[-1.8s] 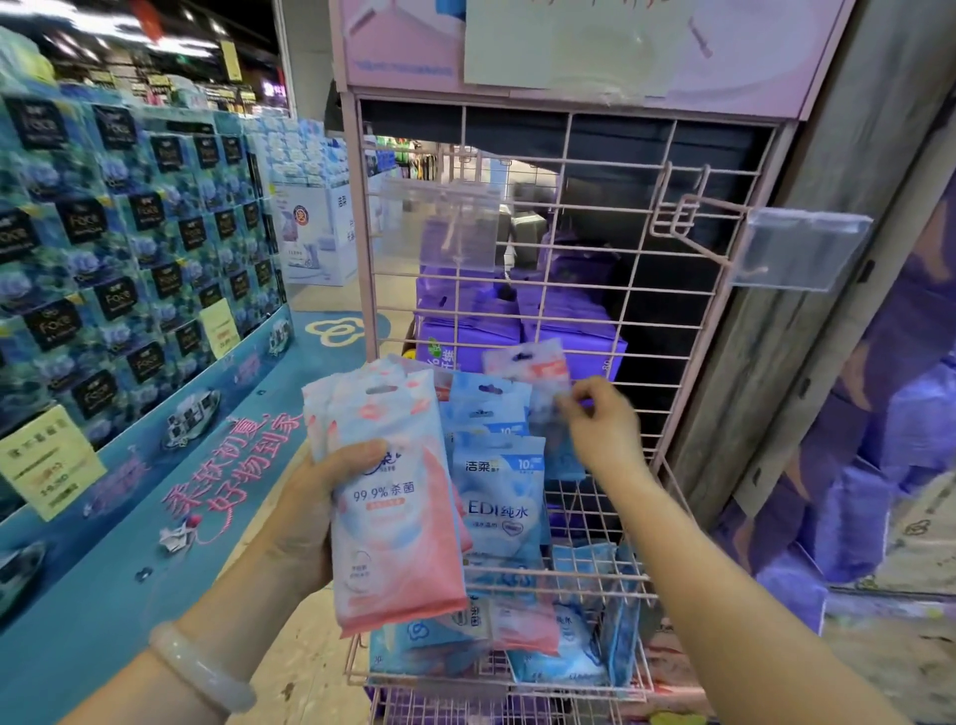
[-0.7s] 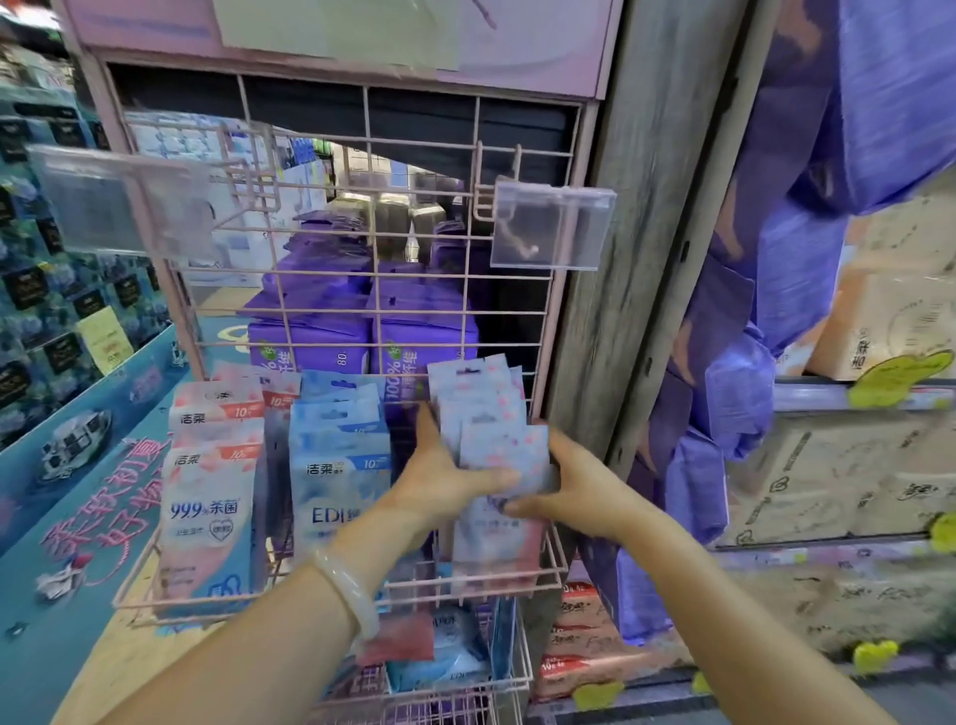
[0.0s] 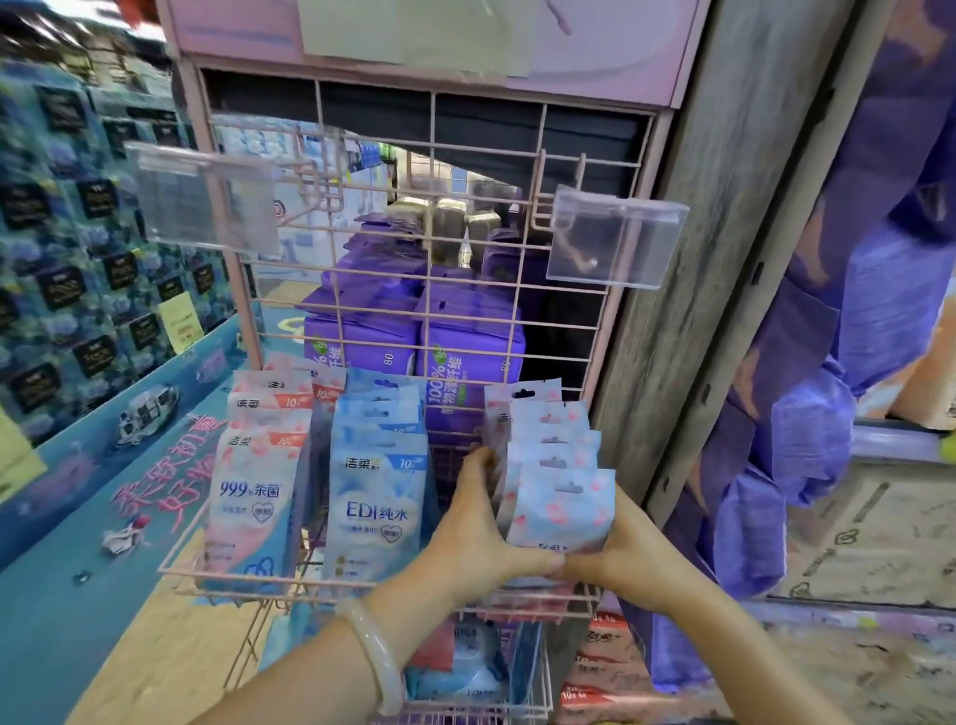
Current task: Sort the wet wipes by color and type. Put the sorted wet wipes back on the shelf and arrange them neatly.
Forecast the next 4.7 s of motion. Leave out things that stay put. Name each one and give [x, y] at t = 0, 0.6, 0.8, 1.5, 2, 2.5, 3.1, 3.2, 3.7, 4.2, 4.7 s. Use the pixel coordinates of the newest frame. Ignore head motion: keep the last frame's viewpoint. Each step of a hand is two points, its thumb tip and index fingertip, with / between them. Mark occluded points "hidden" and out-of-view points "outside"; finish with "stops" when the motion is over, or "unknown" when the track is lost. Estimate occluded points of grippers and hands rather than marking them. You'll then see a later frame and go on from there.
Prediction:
bunch of pastel pink wet wipe packs: [547, 490] [486, 470] [474, 468] [538, 474] [511, 484] stops
tall pink and blue 99.9% wipes pack: hidden hidden [548, 429] [698, 437] [576, 458] [255, 493] [251, 495] [258, 491] [243, 485] stops
left hand: [569, 566]/[510, 449] [503, 513]/[440, 432] [494, 509]/[439, 427] [545, 479]/[509, 418] [485, 495]/[457, 417] [128, 430]/[167, 438] [271, 517]/[283, 446] [273, 502]/[279, 437] [255, 455]/[218, 415] [248, 675]/[231, 650] [370, 666]/[371, 661]
right hand: [539, 566]/[544, 477] [537, 421]/[562, 394] [530, 448]/[550, 408] [699, 443]/[731, 430] [584, 460]/[603, 431] [268, 460]/[288, 435] [223, 426]/[276, 433] [226, 429]/[267, 423] [222, 488]/[248, 471] outside [432, 657]/[439, 661]

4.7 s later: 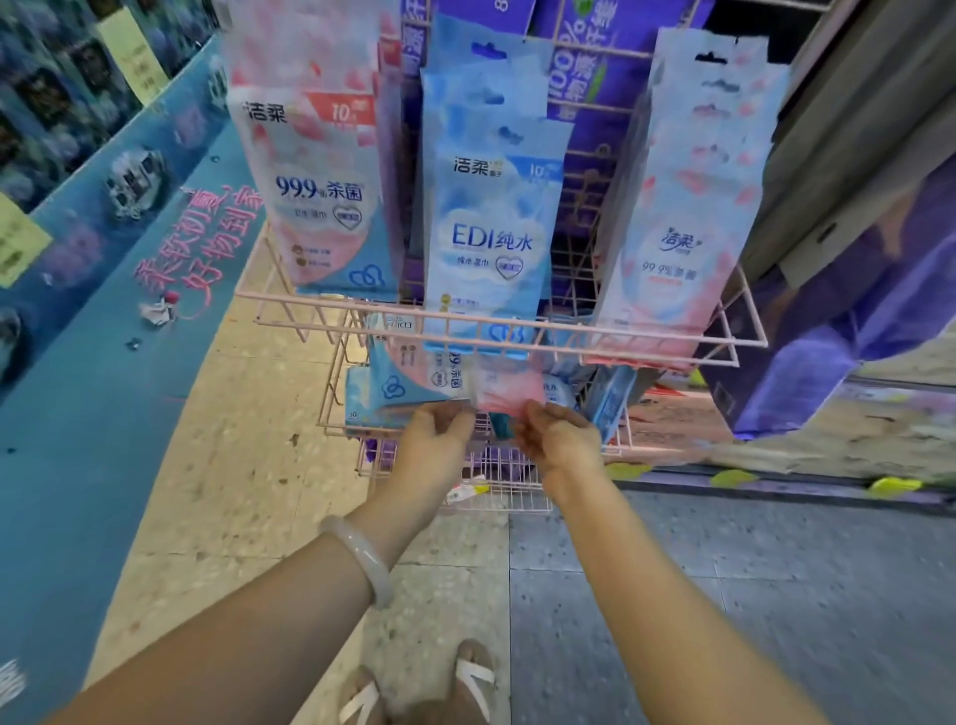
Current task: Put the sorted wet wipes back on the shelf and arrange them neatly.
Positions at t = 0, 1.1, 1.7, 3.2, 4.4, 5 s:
pastel pink wet wipe pack: [508, 389] [515, 496] [656, 264] [642, 250] stops
tall pink and blue 99.9% wipes pack: [421, 366] [421, 366] [408, 384] [368, 177] [315, 226] [315, 226]
tall pink and blue 99.9% wipes pack: hidden hidden hidden [391, 389] [462, 379] [413, 472]
left hand: [469, 409]/[466, 406] [447, 411]/[460, 411] [424, 412]/[428, 410] [320, 221]/[352, 201] [407, 419]/[404, 404] [369, 434]/[368, 416]
right hand: [524, 406]/[533, 408] [537, 525]/[542, 502] [710, 291]/[731, 268] [415, 221]/[423, 174] [464, 405]/[463, 404] [422, 524]/[439, 514]

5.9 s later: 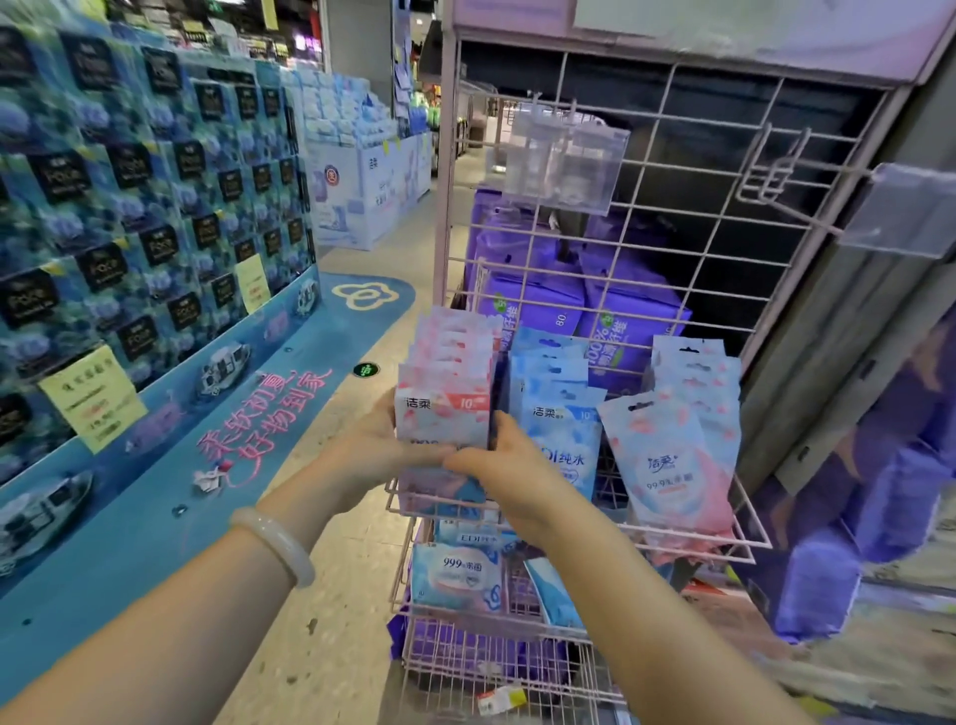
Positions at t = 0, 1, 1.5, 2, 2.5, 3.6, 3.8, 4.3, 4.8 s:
pastel pink wet wipe pack: [665, 471] [665, 471] [665, 471] [665, 471] [665, 471] [665, 471] [718, 481] [700, 474] [692, 482]
tall blue EDI wipes pack: [649, 593] [649, 593] [694, 579] [572, 634] [604, 607] [564, 461] stops
left hand: [452, 461]/[438, 404] [482, 609]/[467, 595] [586, 608]/[571, 585] [579, 691]/[562, 623] outside/[588, 581] [555, 448]/[497, 400] [575, 470]/[525, 397] [727, 485]/[679, 450] [745, 469]/[684, 399]
right hand: [441, 461]/[457, 424] [632, 640]/[636, 626] [671, 566]/[676, 579] [577, 648]/[564, 654] [573, 638]/[573, 585] [592, 439]/[589, 428] [675, 455]/[657, 439] [720, 425]/[708, 434] [769, 380]/[711, 389]

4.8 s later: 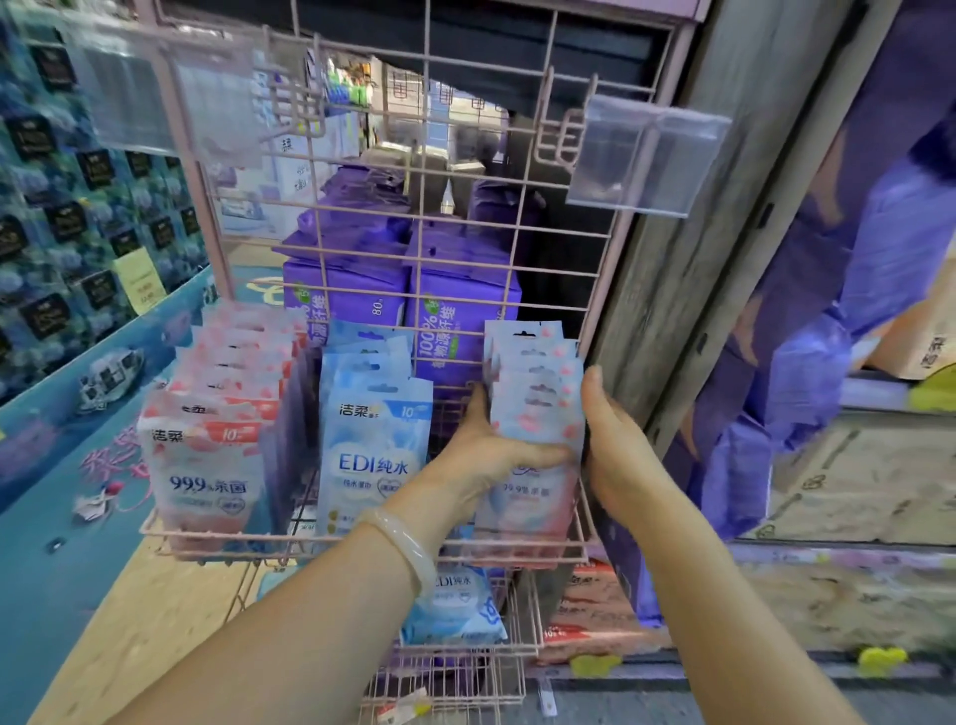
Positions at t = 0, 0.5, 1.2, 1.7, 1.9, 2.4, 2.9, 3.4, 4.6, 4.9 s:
tall blue EDI wipes pack: [370, 471] [370, 471] [392, 467] [376, 468] [400, 458] [406, 471] [397, 474] stops
bunch of tall blue EDI wipes packs: [366, 371] [366, 371] [377, 371] [368, 364] [397, 341] [408, 368] [397, 367] [390, 369] [390, 369] hidden
small blue EDI wipes pack: [453, 608] [453, 608] [453, 608] [453, 608] [453, 608] [453, 608] [453, 608] [453, 608] [453, 608] [431, 592]
left hand: [569, 463]/[523, 388] [508, 463]/[432, 379] [423, 440]/[354, 396] [409, 440]/[384, 406] [430, 435]/[400, 394] [436, 455]/[413, 395] [426, 466]/[386, 402] [193, 437]/[72, 390] [279, 659]/[266, 615] [361, 652]/[362, 610]
right hand: [578, 365]/[550, 375] [563, 383]/[511, 377] [390, 372]/[392, 382] [375, 375]/[374, 374] [407, 365]/[403, 362] [432, 370]/[429, 367] [424, 370]/[430, 375] [245, 447]/[295, 403] [422, 674]/[436, 653] [378, 613]/[469, 562]

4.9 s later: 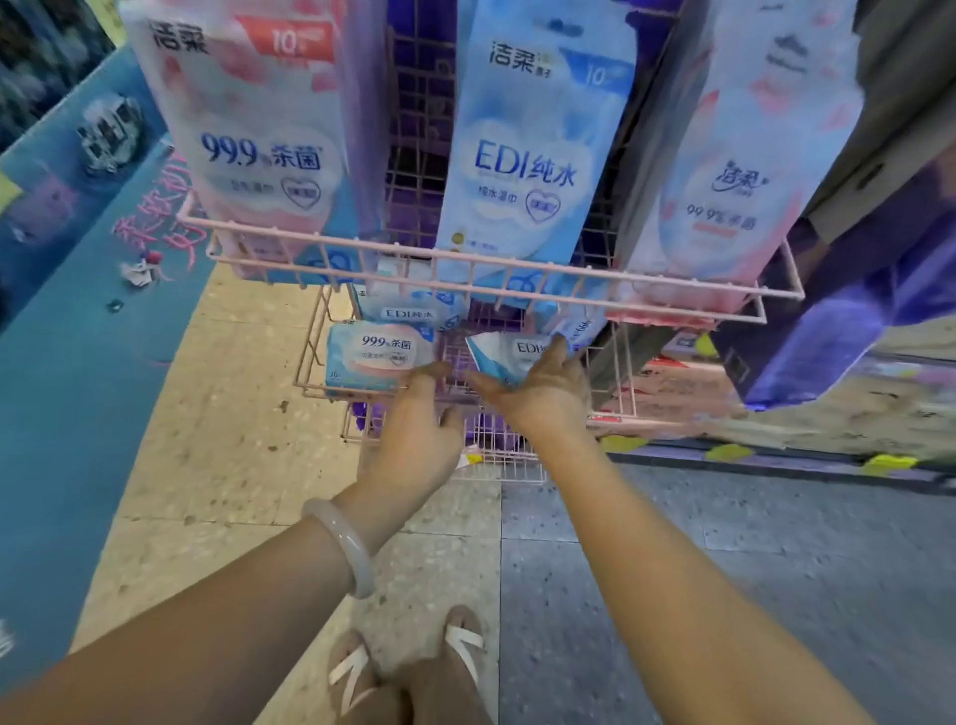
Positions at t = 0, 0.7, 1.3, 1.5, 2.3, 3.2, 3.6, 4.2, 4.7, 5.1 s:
small blue EDI wipes pack: [515, 359] [590, 356] [466, 399] [460, 402] [456, 404] [365, 462] [353, 470] [373, 467] [373, 439] [401, 427]
small blue and pink 99.9% wipes pack: [382, 354] [382, 354] [382, 354] [382, 354] [382, 354] [370, 361] [373, 355] [370, 364] [533, 367] [550, 364]
small blue and pink 99.9% wipes pack: [575, 317] [575, 317] [575, 317] [571, 316] [526, 314] [553, 324] stops
left hand: [452, 404]/[448, 366] [527, 339]/[512, 341] [461, 378]/[456, 375] [449, 384]/[444, 379] [439, 394]/[435, 378] [337, 463]/[344, 438] [326, 473]/[334, 449] [348, 464]/[349, 443] [343, 434]/[345, 421] [372, 424]/[375, 399]
right hand: [464, 371]/[558, 333] [615, 339]/[572, 329] [543, 345]/[551, 317] [585, 328]/[603, 303] [528, 320]/[533, 306] [399, 384]/[404, 325] [385, 383]/[411, 326] [398, 378]/[411, 351] [563, 351]/[562, 333] [474, 393]/[466, 357]

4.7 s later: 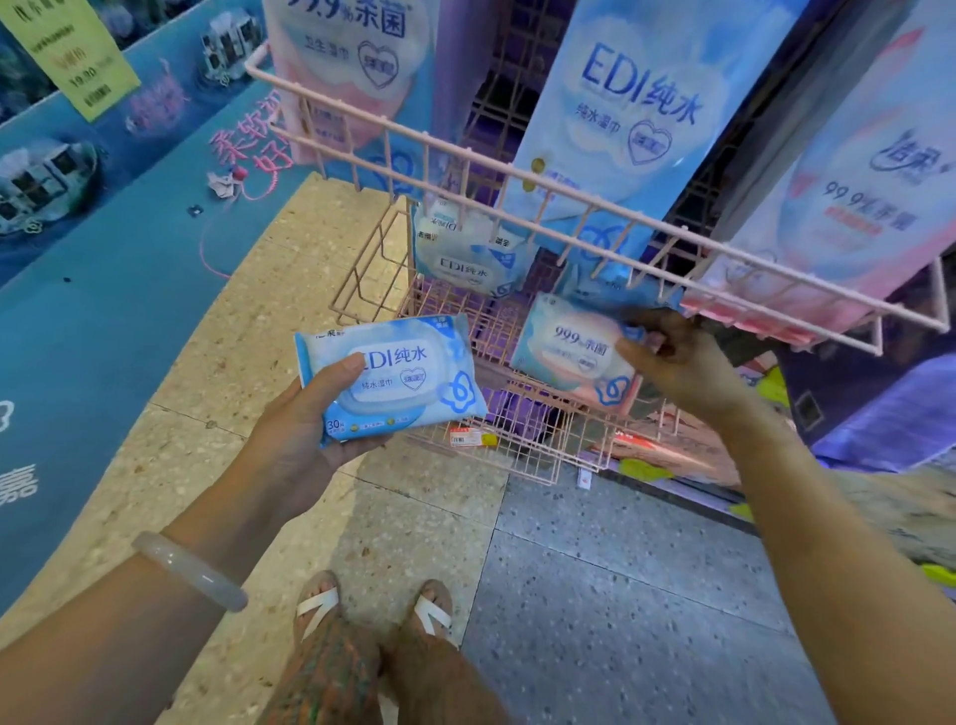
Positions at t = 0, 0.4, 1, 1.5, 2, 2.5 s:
small blue EDI wipes pack: [391, 377] [423, 372] [439, 347] [455, 297] [459, 312] [460, 309]
small blue and pink 99.9% wipes pack: [578, 351] [597, 351] [620, 364] stops
left hand: [363, 362]/[369, 352] [394, 357]/[405, 338] [418, 320]/[418, 320] [439, 285]/[395, 264] [424, 259]/[408, 225] [426, 282]/[422, 212]
right hand: [614, 343]/[618, 325] [508, 363]/[509, 325] [503, 323]/[509, 314] [483, 313]/[491, 315] [509, 265]/[507, 282] [485, 277]/[497, 267]

